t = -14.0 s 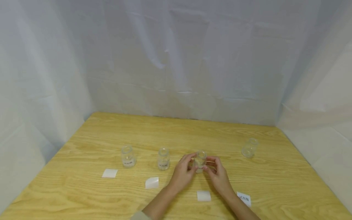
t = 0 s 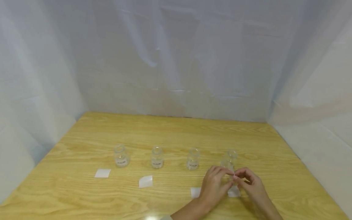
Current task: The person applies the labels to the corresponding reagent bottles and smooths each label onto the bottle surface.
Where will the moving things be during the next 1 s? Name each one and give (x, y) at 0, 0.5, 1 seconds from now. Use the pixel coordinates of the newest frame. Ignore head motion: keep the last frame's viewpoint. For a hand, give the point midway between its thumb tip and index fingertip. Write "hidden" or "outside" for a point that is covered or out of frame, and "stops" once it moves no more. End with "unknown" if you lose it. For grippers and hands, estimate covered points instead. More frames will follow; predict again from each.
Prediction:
left hand: (228, 175) (224, 171) (222, 168)
right hand: (227, 173) (233, 167) (232, 168)

